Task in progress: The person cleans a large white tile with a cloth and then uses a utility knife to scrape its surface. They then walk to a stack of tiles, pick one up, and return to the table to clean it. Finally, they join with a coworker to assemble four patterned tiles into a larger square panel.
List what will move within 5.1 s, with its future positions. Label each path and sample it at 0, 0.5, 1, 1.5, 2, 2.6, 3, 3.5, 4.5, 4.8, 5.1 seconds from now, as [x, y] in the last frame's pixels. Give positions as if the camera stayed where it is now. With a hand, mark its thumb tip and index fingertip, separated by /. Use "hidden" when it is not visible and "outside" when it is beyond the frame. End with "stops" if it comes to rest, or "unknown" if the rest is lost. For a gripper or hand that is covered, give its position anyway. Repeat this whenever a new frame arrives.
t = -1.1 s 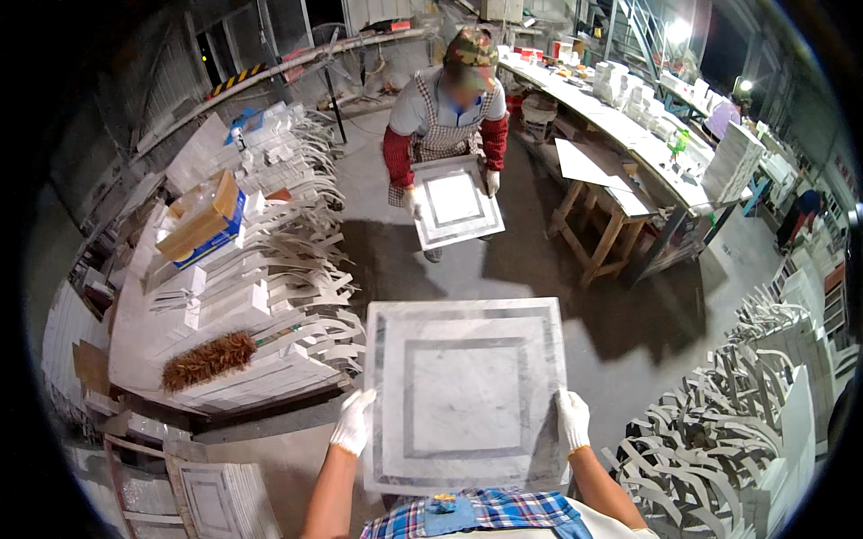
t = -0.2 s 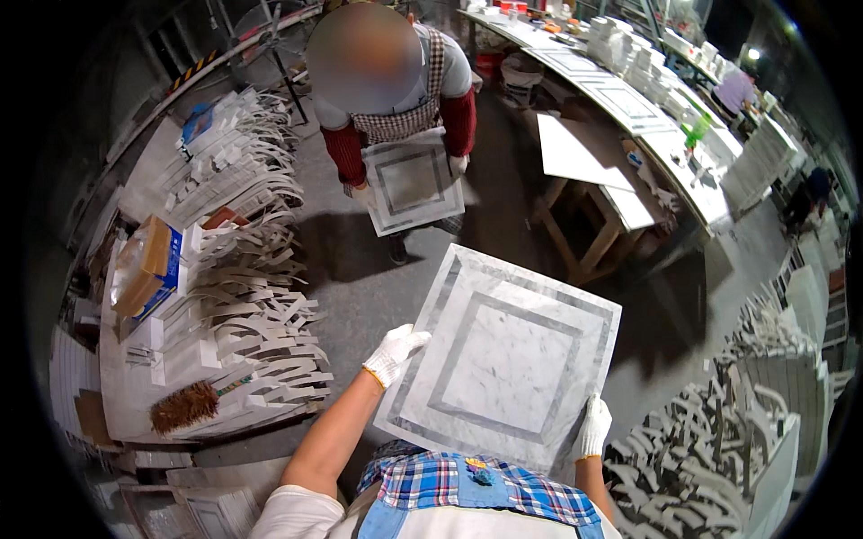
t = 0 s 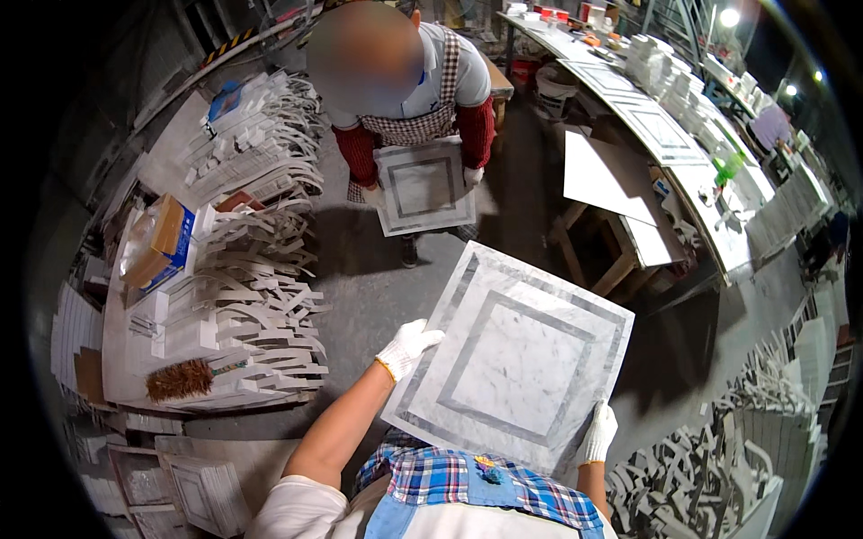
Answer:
white marble tile with gray square borders: [514, 365] [558, 302] [584, 227] [593, 177] [594, 158] [591, 149] stops
left hand: [442, 336]/[443, 333] [496, 270]/[493, 271] [533, 186]/[527, 193] [555, 137]/[552, 142] [567, 120]/[559, 127] [568, 114]/[561, 120] [569, 111]/[561, 119] [569, 115]/[562, 121] [568, 110]/[562, 114] stops
right hand: [604, 400]/[592, 415] [633, 340]/[622, 350] [646, 274]/[636, 281] [646, 220]/[637, 224] [631, 204]/[623, 204] [628, 189]/[619, 190] stops

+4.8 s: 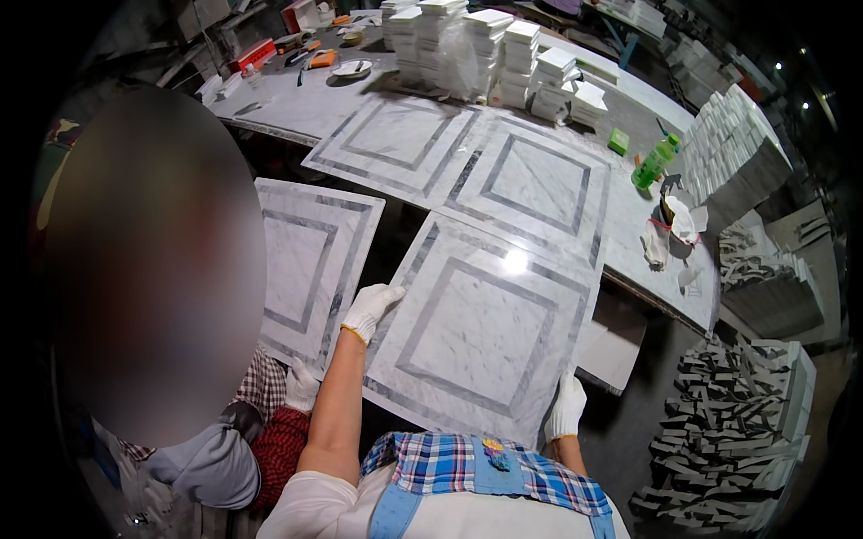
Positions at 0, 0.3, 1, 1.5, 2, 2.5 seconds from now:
left hand: [402, 289]/[397, 302] [401, 289]/[398, 300] [405, 290]/[403, 299] [373, 286]/[394, 293] [373, 306]/[404, 304] [371, 319]/[406, 310]
right hand: [569, 372]/[555, 377] [569, 372]/[556, 376] [568, 372]/[557, 374] [570, 370]/[559, 382] [577, 369]/[564, 373] [577, 378]/[572, 372]

